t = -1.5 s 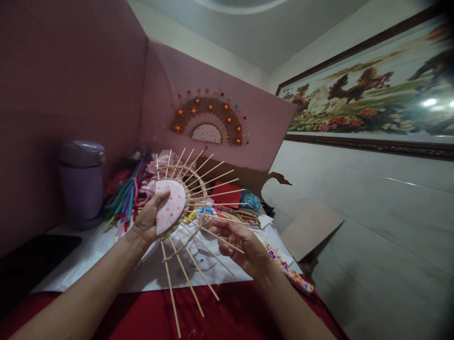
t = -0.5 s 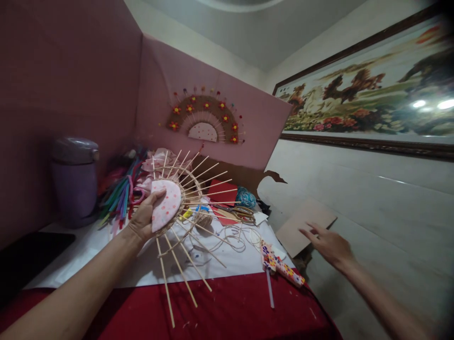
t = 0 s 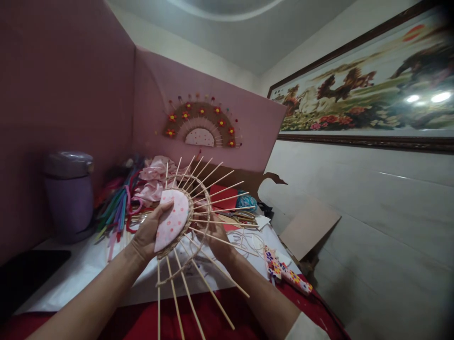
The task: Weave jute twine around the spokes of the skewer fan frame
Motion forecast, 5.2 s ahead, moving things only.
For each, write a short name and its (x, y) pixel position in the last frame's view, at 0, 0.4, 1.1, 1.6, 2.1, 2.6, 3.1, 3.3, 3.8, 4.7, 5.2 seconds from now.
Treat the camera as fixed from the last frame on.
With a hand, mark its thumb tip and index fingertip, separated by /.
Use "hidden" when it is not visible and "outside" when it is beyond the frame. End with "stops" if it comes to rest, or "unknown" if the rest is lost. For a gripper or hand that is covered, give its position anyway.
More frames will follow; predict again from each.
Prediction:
skewer fan frame with pink dotted center: (184, 219) (187, 221) (185, 219) (188, 221) (188, 221) (188, 221) (187, 220) (187, 220) (184, 216) (172, 211) (169, 211)
jute twine strand: (211, 225) (208, 232) (208, 232) (214, 223) (215, 224) (215, 223) (214, 223) (215, 222) (214, 220) (216, 220) (220, 220)
left hand: (175, 207)/(182, 203) (178, 209)/(184, 205) (175, 207)/(181, 203) (178, 209)/(183, 206) (178, 209)/(184, 207) (178, 209)/(184, 206) (175, 208)/(182, 205) (175, 207)/(182, 205) (172, 205)/(177, 202) (161, 200)/(167, 197) (158, 199)/(164, 195)
right hand: (193, 226)/(194, 202) (199, 231)/(196, 224) (208, 229)/(202, 229) (215, 227)/(213, 225) (214, 228)/(214, 230) (214, 229)/(214, 227) (215, 231)/(216, 225) (215, 232)/(216, 224) (214, 228)/(211, 225) (222, 225)/(220, 227) (224, 228)/(223, 232)

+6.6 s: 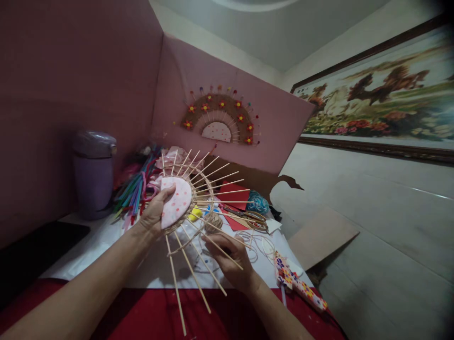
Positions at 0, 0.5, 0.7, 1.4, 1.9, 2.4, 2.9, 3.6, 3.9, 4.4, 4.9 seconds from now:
skewer fan frame with pink dotted center: (187, 203) (179, 199) (176, 198) (172, 195) (172, 196) (187, 205) (191, 207) (193, 202) (196, 200) (195, 194) (196, 192)
jute twine strand: (206, 236) (216, 237) (223, 235) (235, 231) (221, 238) (196, 258) (193, 258) (200, 246) (205, 243) stops
left hand: (176, 190)/(183, 186) (167, 185)/(173, 181) (164, 184)/(172, 179) (158, 183)/(164, 177) (158, 183)/(165, 178) (175, 191)/(181, 186) (178, 193)/(185, 188) (185, 197)/(194, 193) (192, 198)/(196, 196) (195, 200)/(199, 196) (196, 198)/(199, 198)
right hand: (209, 247)/(202, 246) (218, 243)/(213, 242) (222, 241)/(219, 243) (236, 234)/(236, 239) (222, 243)/(217, 246) (200, 266)/(195, 270) (196, 266)/(193, 271) (203, 253)/(199, 258) (206, 248)/(201, 252) stops

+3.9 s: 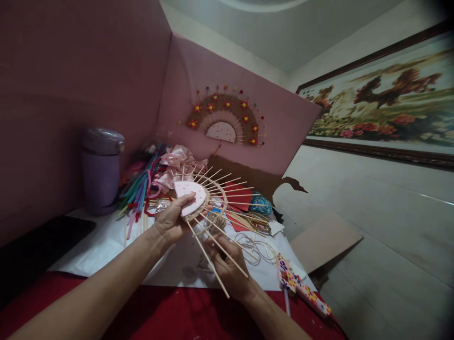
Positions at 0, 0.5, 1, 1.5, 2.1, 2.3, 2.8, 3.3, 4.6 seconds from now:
skewer fan frame with pink dotted center: (200, 198) (200, 193) (201, 191) (202, 190) (202, 190) (202, 190) (200, 189) (196, 187) (185, 184)
jute twine strand: (209, 242) (209, 241) (209, 240) (210, 243) (210, 244) (210, 244) (207, 243) (205, 243) (204, 255)
left hand: (196, 197)/(201, 194) (200, 198)/(204, 195) (201, 197)/(204, 197) (200, 195)/(206, 198) (202, 196)/(205, 198) (202, 196)/(205, 198) (199, 195)/(202, 196) (196, 193)/(200, 193) (186, 189)/(189, 189)
right hand: (210, 247)/(205, 251) (210, 248)/(204, 249) (210, 247)/(205, 252) (208, 250)/(203, 251) (206, 252)/(204, 259) (206, 252)/(202, 257) (207, 251)/(202, 257) (209, 251)/(203, 254) (209, 261)/(207, 257)

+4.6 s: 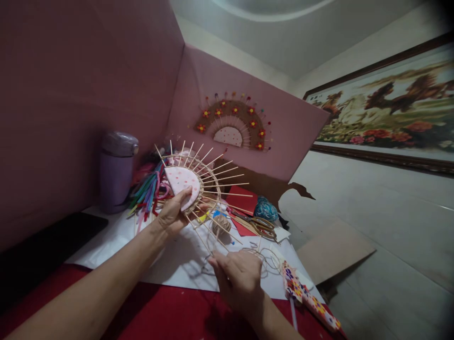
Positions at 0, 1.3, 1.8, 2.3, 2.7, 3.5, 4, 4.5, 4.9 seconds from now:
skewer fan frame with pink dotted center: (194, 186) (200, 186) (191, 183) (189, 183) (202, 193) (210, 197) (213, 199) (208, 191) (203, 184)
jute twine strand: (211, 256) (211, 253) (233, 247) (224, 244) (208, 251) (210, 247) (217, 246) (207, 247) (208, 246)
left hand: (194, 190)/(197, 191) (199, 191)/(208, 193) (188, 185)/(197, 185) (184, 184)/(196, 184) (197, 194)/(208, 197) (205, 198)/(219, 206) (216, 207)/(225, 209) (214, 202)/(227, 208) (211, 199)/(221, 204)
right hand: (215, 262)/(213, 259) (216, 260)/(211, 256) (238, 249)/(235, 260) (228, 250)/(222, 252) (212, 257)/(205, 256) (216, 259)/(204, 256) (221, 254)/(210, 246) (209, 256)/(202, 253) (210, 254)/(203, 249)

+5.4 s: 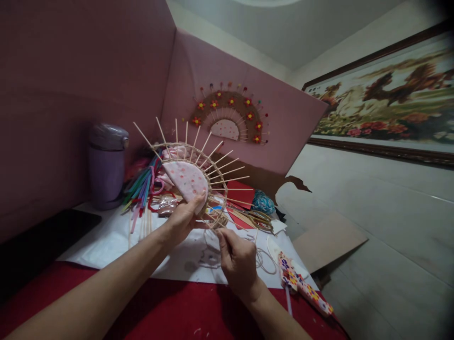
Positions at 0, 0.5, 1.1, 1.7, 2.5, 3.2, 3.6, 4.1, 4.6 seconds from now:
skewer fan frame with pink dotted center: (199, 178) (204, 182) (196, 181) (204, 150) (206, 184) (207, 191) stops
jute twine strand: (219, 230) (227, 226) (232, 221) (251, 215) (244, 215) stops
left hand: (207, 195)/(214, 199) (210, 199)/(218, 204) (206, 196)/(212, 199) (213, 167)/(220, 169) (208, 196)/(211, 206) (210, 206)/(218, 215) stops
right hand: (220, 237)/(214, 237) (228, 229)/(225, 228) (236, 225)/(232, 222) (252, 216)/(252, 217) (244, 216)/(246, 217) stops

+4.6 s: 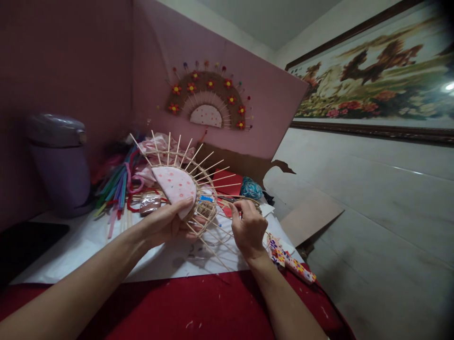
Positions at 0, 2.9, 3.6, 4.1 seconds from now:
skewer fan frame with pink dotted center: (187, 185) (238, 217) (212, 251) (211, 256)
jute twine strand: (232, 205) (215, 230) (187, 196) hidden
left hand: (194, 202)/(204, 209) (216, 237)/(218, 228) (189, 201)/(196, 193) unknown
right hand: (232, 204)/(234, 208) (243, 196)/(235, 197) (221, 216)/(220, 216) (218, 220)/(217, 219)

